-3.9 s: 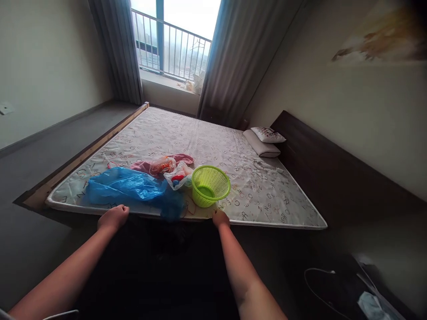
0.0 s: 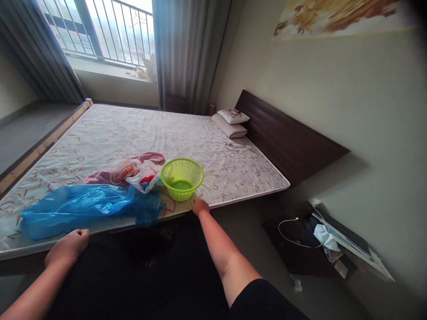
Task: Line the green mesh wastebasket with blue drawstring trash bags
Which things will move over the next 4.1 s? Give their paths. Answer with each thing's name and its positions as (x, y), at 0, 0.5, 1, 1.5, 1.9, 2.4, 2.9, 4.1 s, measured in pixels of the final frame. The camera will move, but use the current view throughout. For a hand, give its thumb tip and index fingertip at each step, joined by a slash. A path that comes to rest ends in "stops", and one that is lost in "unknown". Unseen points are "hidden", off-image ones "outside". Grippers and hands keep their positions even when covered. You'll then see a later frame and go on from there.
blue drawstring trash bag: (147, 208) (147, 208) (147, 208) (141, 222) (131, 229) (115, 250) (130, 237) (160, 201)
left hand: (88, 230)/(86, 237) (108, 229)/(106, 229) (161, 223)/(158, 226) (119, 221)/(116, 226) (125, 230)/(101, 198) (106, 230)/(104, 215) (88, 236)/(88, 220) (123, 197)/(125, 196)
right hand: (193, 203)/(193, 204) (192, 201)/(190, 204) (193, 202)/(191, 205) (157, 212)/(157, 208) (146, 239)/(135, 212) (149, 216)/(158, 205) (176, 200)/(172, 199) (194, 177)/(192, 169)

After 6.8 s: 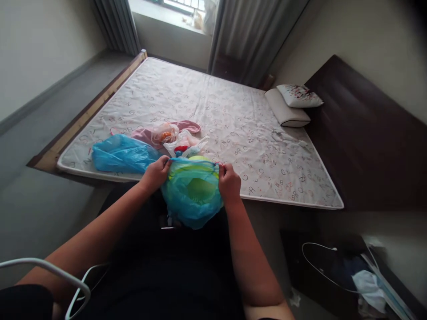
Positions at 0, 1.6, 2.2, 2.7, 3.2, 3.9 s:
green mesh wastebasket: (196, 184) (194, 171) (194, 171) (192, 170) stops
blue drawstring trash bag: (193, 191) (192, 177) (194, 177) (190, 172) stops
left hand: (170, 162)/(170, 165) (173, 172)/(168, 171) (176, 180)/(175, 179) (186, 187)/(182, 184) (181, 177)/(180, 176) (177, 190)/(177, 192)

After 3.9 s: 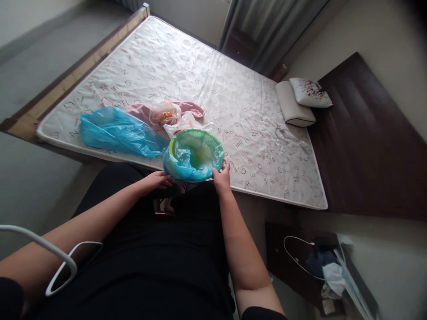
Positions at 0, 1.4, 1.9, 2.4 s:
green mesh wastebasket: (195, 155) (182, 173) (179, 166) (182, 168)
blue drawstring trash bag: (191, 160) (179, 180) (177, 173) (179, 177)
left hand: (176, 175)/(175, 178) (187, 163)/(187, 160) (198, 177)/(198, 176) (188, 166)/(186, 166)
right hand: (213, 168)/(224, 159) (204, 183)/(206, 180) stops

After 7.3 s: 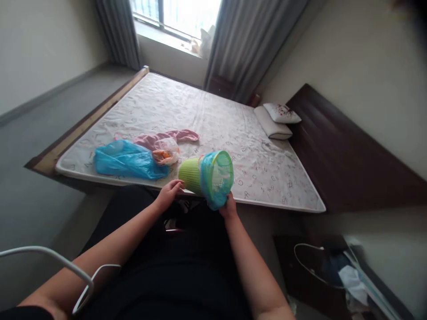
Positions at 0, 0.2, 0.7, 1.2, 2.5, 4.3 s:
green mesh wastebasket: (204, 175) (194, 184) (191, 194) (176, 192) (165, 186) (181, 177)
blue drawstring trash bag: (218, 180) (206, 187) (194, 202) (178, 198) (169, 180) (176, 175)
white plastic bag with red contents: (221, 176) (210, 182) (187, 192) (176, 193) hidden (172, 177)
left hand: (182, 183)/(183, 184) (175, 185)/(178, 186) (170, 183)/(168, 183) (163, 180)/(165, 175) (186, 207)/(176, 191) (196, 191)/(194, 185)
right hand: (224, 192)/(222, 186) (218, 193)/(217, 186) (212, 195)/(211, 190) (197, 192)/(201, 181) (190, 190)/(192, 185) (200, 186)/(201, 183)

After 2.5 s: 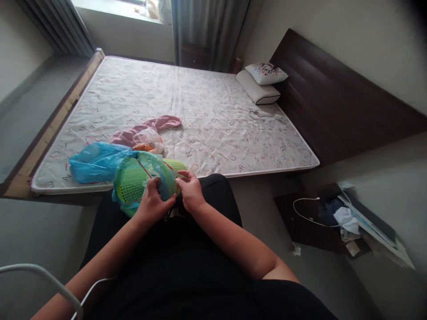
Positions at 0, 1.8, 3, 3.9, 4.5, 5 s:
green mesh wastebasket: (145, 180) (162, 168) (151, 167) (167, 172) stops
blue drawstring trash bag: (150, 173) (157, 167) (146, 168) (171, 164) (165, 160) (158, 187)
white plastic bag with red contents: hidden (153, 170) (159, 172) (172, 162) (166, 163) (153, 186)
left hand: (175, 196)/(161, 182) (184, 178)/(182, 172) (164, 143)/(163, 148) (156, 140)/(152, 130) (153, 136)/(149, 126) (133, 133)/(130, 128)
right hand: (176, 178)/(177, 173) (183, 172)/(186, 168) (162, 199)/(167, 199) (186, 140)/(187, 146) (194, 136)/(195, 129) (187, 141)/(187, 141)

